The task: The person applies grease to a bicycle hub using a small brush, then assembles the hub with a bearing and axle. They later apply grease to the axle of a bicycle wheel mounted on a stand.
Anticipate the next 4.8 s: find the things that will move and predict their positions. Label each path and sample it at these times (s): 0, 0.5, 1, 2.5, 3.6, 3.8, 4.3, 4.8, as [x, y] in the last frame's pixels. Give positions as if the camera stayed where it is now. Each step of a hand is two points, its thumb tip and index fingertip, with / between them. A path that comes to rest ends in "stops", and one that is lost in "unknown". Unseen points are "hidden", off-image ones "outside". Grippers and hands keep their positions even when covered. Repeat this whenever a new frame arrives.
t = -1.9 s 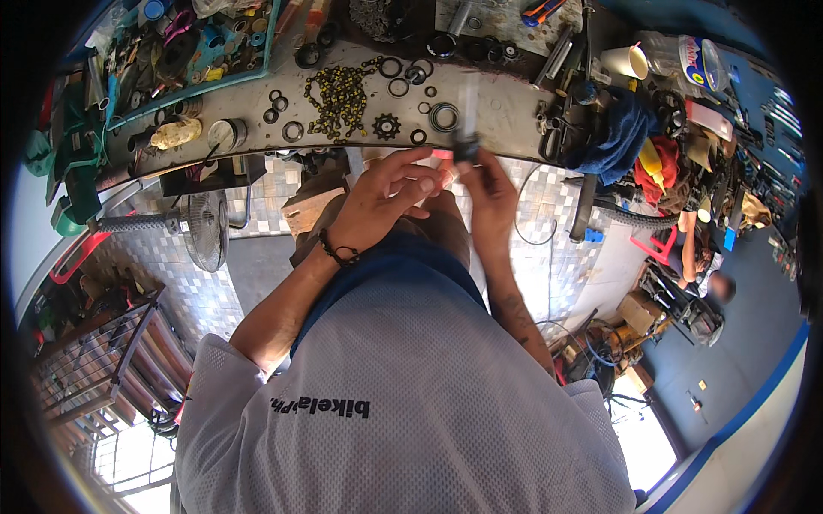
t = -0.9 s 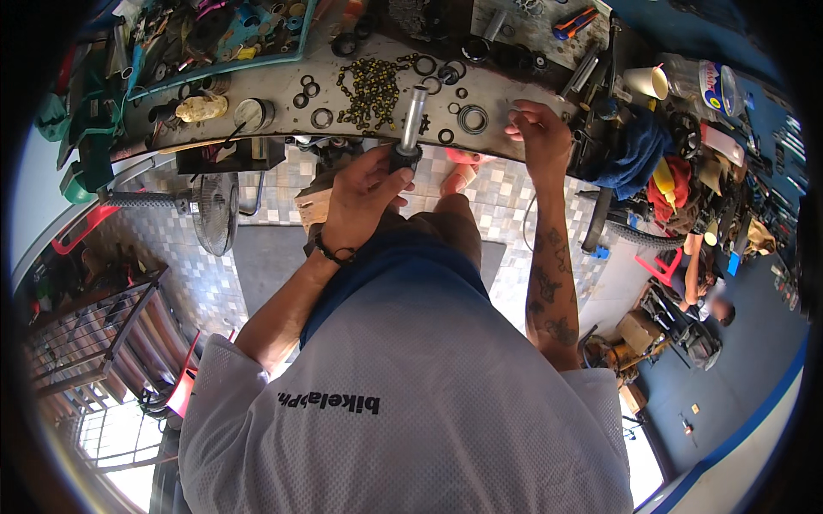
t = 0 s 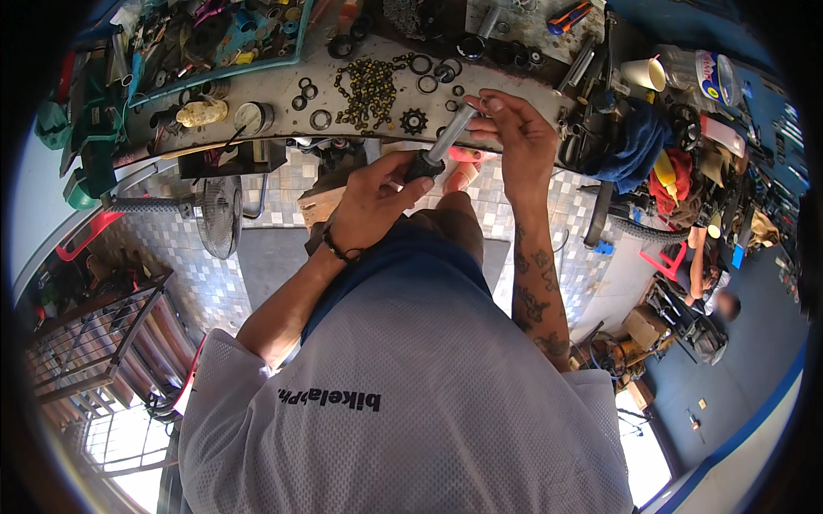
silver axle with black freehub body: [442, 141] [448, 147] [442, 148] [446, 151] [452, 151] [455, 154] [520, 142] [589, 163]
left hand: [426, 182]/[419, 162] [428, 186]/[418, 161] [422, 183]/[411, 155] [418, 181]/[414, 146] [424, 179]/[419, 145] [426, 180]/[423, 148] [492, 163]/[491, 148] [572, 159]/[563, 165]
right hand: [493, 102]/[484, 94] [495, 108]/[478, 102] [498, 116]/[476, 108] [479, 155]/[475, 119] [452, 167]/[443, 142] [448, 169]/[441, 141] [612, 175]/[616, 186] [644, 185]/[643, 173]

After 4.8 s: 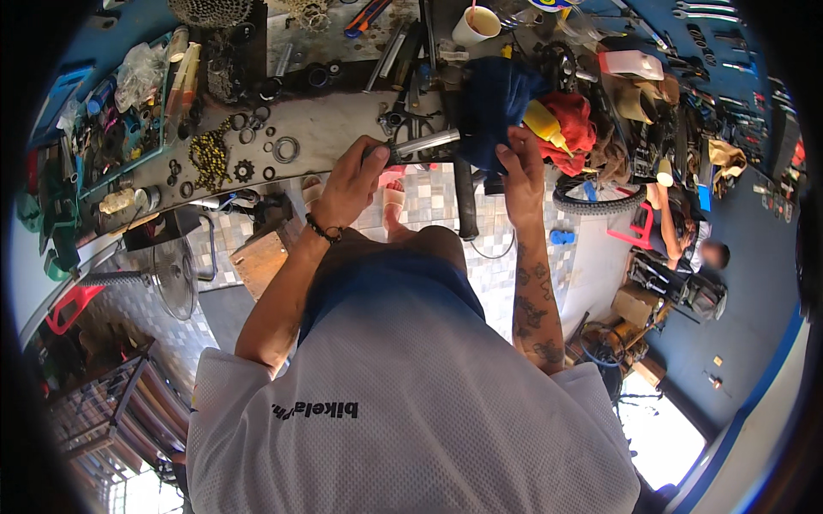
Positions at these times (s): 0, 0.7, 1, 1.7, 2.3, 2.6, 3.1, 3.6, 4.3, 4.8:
silver axle with black freehub body: [411, 146] [438, 140] [447, 126] [455, 138] [451, 132] [443, 129] [440, 132] [438, 127] [435, 125] [443, 125]
left hand: [383, 151]/[385, 160] [411, 135]/[415, 140] [403, 130]/[401, 125] [415, 137]/[412, 145] [424, 136]/[427, 121] [405, 127]/[407, 126] [411, 123]/[410, 126] [407, 117]/[409, 123] [401, 116]/[407, 123] [411, 119]/[410, 121]
right hand: [506, 146]/[504, 133] [486, 134]/[481, 123] [498, 122]/[488, 118] [504, 124]/[500, 128] [505, 120]/[497, 120] [519, 116]/[510, 111] [487, 134]/[487, 121] [484, 131]/[485, 119] [500, 123]/[493, 105] [499, 116]/[487, 113]

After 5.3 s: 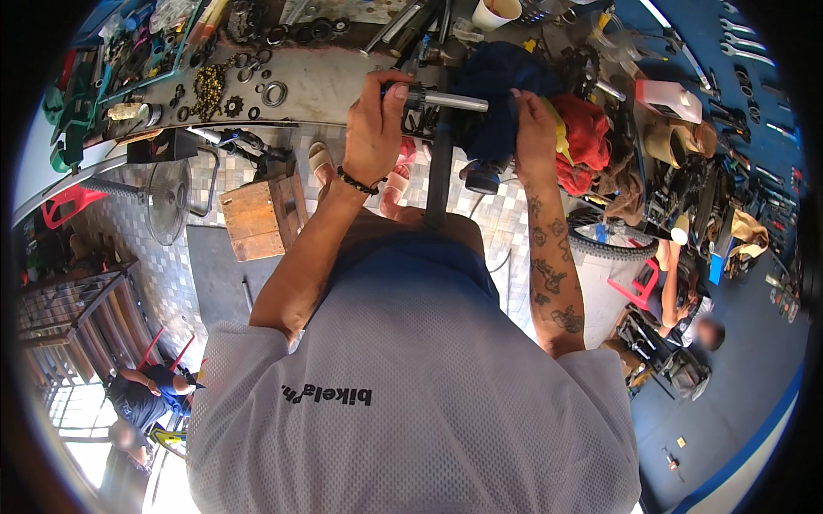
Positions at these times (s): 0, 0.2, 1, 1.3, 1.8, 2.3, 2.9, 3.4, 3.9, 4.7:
silver axle with black freehub body: [437, 98] [429, 94] [433, 97] [425, 101] [423, 100] [436, 105] [446, 119] [309, 87] [227, 83] [231, 72]
left hand: [401, 87]/[402, 86] [389, 83]/[392, 83] [391, 82]/[404, 85] [378, 85]/[395, 92] [388, 100]/[384, 87] [411, 111]/[404, 89] [422, 117]/[413, 103] [234, 145]/[235, 143] [240, 100]/[220, 105] [318, 317]/[321, 320]
right hand: [515, 92]/[505, 91] [508, 100]/[498, 101] [481, 108]/[484, 95] [490, 104]/[495, 93] [510, 97]/[505, 114] [519, 102]/[511, 109] [512, 104]/[503, 95] [405, 134]/[393, 85] [114, 184]/[128, 168] [345, 157]/[340, 151]

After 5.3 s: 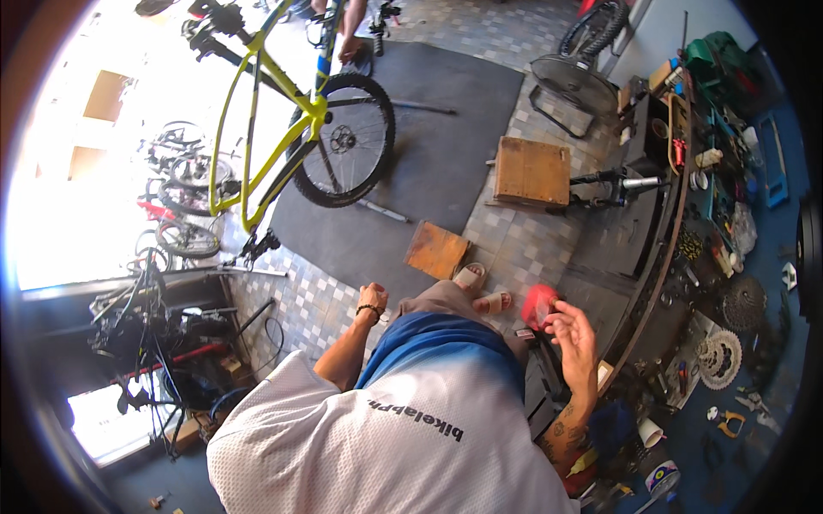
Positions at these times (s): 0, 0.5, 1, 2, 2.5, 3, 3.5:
small wooden stool: [437, 251] [437, 251] [437, 251] [441, 252] [466, 239] [486, 228] hidden
bicycle wheel with black knobby tire: [342, 139] [342, 139] [342, 139] [323, 151] [347, 144] [380, 130] [461, 67]
left hand: [386, 292]/[381, 290] [424, 230]/[420, 231] [406, 209]/[408, 216] [305, 97]/[280, 97] [342, 104]/[327, 99] [359, 98]/[346, 82] [403, 34]/[390, 4]
right hand: [560, 319]/[558, 304] [570, 342]/[569, 330] [608, 268]/[603, 260] [438, 272]/[445, 270] [466, 268]/[470, 267] [506, 222]/[513, 217] [655, 189]/[662, 186]

